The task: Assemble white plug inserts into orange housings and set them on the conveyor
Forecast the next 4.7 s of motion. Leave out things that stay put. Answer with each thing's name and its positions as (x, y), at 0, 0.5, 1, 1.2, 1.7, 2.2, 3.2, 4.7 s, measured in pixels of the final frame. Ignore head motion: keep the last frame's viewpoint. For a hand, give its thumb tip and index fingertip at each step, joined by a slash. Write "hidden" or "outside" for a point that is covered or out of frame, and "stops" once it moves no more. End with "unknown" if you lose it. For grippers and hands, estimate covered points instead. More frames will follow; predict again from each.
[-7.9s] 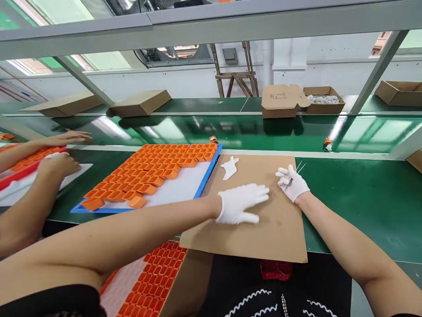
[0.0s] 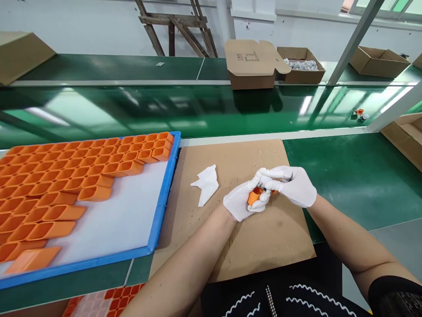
metal tweezers: (285, 180) (297, 160) (292, 163) (293, 163) (291, 163) (293, 167) hidden (296, 178)
orange plug housing: (253, 197) (254, 187) (247, 175) (245, 174) (251, 171) (257, 170) (256, 176) (255, 172)
white insert with orange pronged cap: (266, 186) (279, 171) (276, 170) (277, 171) (279, 169) (276, 166) hidden (278, 169)
left hand: (264, 172)/(263, 193) (259, 166)/(266, 175) (260, 175)/(247, 154) (260, 173)/(248, 160) (263, 177)/(249, 163) (265, 173)/(262, 160) (267, 182)/(258, 168) (250, 171)/(258, 164)
right hand: (264, 185)/(259, 173) (272, 172)/(269, 157) (271, 173)/(268, 157) (270, 173)/(273, 166) (268, 170)/(276, 169) (273, 172)/(270, 156) unknown

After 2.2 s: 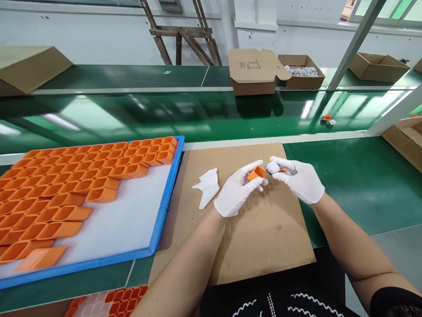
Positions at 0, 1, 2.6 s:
metal tweezers: (292, 170) hidden (295, 181)
left hand: (265, 176)/(262, 163) (266, 185)/(258, 171) (249, 174)/(257, 167)

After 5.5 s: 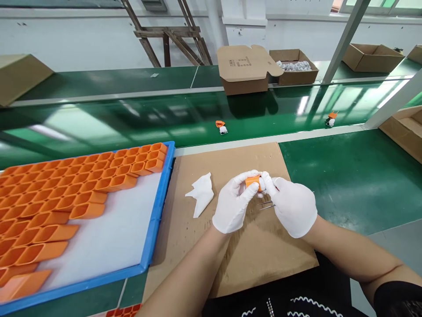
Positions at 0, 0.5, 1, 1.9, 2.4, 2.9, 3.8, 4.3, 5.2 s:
metal tweezers: (267, 205) (289, 192) (284, 188) (274, 211) (287, 193) (287, 195) (287, 201) (285, 212) (280, 213)
orange plug housing: (253, 183) (249, 180) (246, 188) (247, 200) (249, 198) (243, 184) (250, 189) (249, 190) (250, 193)
white insert with orange pronged cap: (263, 184) (267, 181) (261, 180) (256, 185) (263, 188) (263, 189) (263, 190) (259, 191) (256, 192)
left hand: (258, 185)/(256, 174) (246, 180)/(247, 171) (264, 185)/(259, 180) (254, 180)/(257, 192) (258, 179)/(260, 195) (258, 187)/(254, 170) (253, 190)/(255, 176) (250, 192)/(257, 178) (252, 195)/(260, 179)
right hand: (277, 188)/(263, 177) (279, 181)/(266, 169) (264, 187)/(259, 169) (259, 199)/(250, 174) (265, 189)/(255, 181) unknown

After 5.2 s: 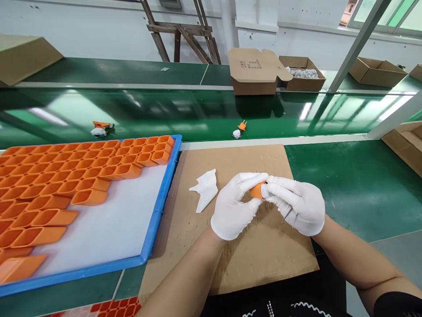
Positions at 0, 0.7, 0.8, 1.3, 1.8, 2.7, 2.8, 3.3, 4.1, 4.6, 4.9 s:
metal tweezers: (289, 212) (293, 198) (294, 196) (296, 187) (283, 202) (285, 201) (286, 200) (287, 196) (313, 177) (278, 183) (270, 181)
orange plug housing: (257, 191) (254, 183) (256, 183) (264, 195) (264, 185) (263, 191) (266, 187) (261, 183) (257, 184) (253, 184) (253, 186)
white insert with orange pronged cap: (266, 190) (266, 185) (266, 186) (277, 204) (271, 201) (270, 204) (271, 201) (270, 187) (267, 193) (262, 195) (262, 196)
left hand: (258, 193)/(269, 178) (264, 189)/(262, 172) (267, 189)/(262, 172) (272, 196)/(280, 185) (273, 194)/(265, 169) (254, 172)/(258, 166) (244, 165)/(248, 161) (259, 191)/(265, 171) (268, 196)/(268, 176) (262, 194)/(264, 178) (256, 198)/(264, 182)
right hand: (272, 194)/(263, 184) (274, 186)/(269, 165) (276, 180)/(272, 165) (266, 195)/(264, 198) (261, 190)/(270, 196) (269, 186)/(264, 204) (272, 183)/(263, 202) (264, 191)/(263, 175) (304, 173)/(292, 174) (275, 182)/(268, 178) (279, 182)/(268, 182)

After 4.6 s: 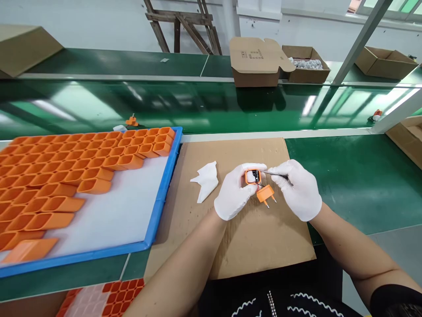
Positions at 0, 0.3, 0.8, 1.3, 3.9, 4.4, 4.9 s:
metal tweezers: (277, 175) (269, 173) (266, 175) (266, 176) hidden hidden hidden
orange plug housing: (253, 177) (253, 178) (255, 182) (255, 182) (231, 120) stops
white insert with orange pronged cap: (261, 188) (261, 188) (264, 191) (264, 192) (238, 123) stops
orange plug housing: hidden hidden hidden hidden hidden (253, 166) (274, 177)
left hand: (261, 185)/(263, 169) (254, 190)/(263, 174) (257, 191)/(264, 179) (257, 193)/(265, 179) unknown

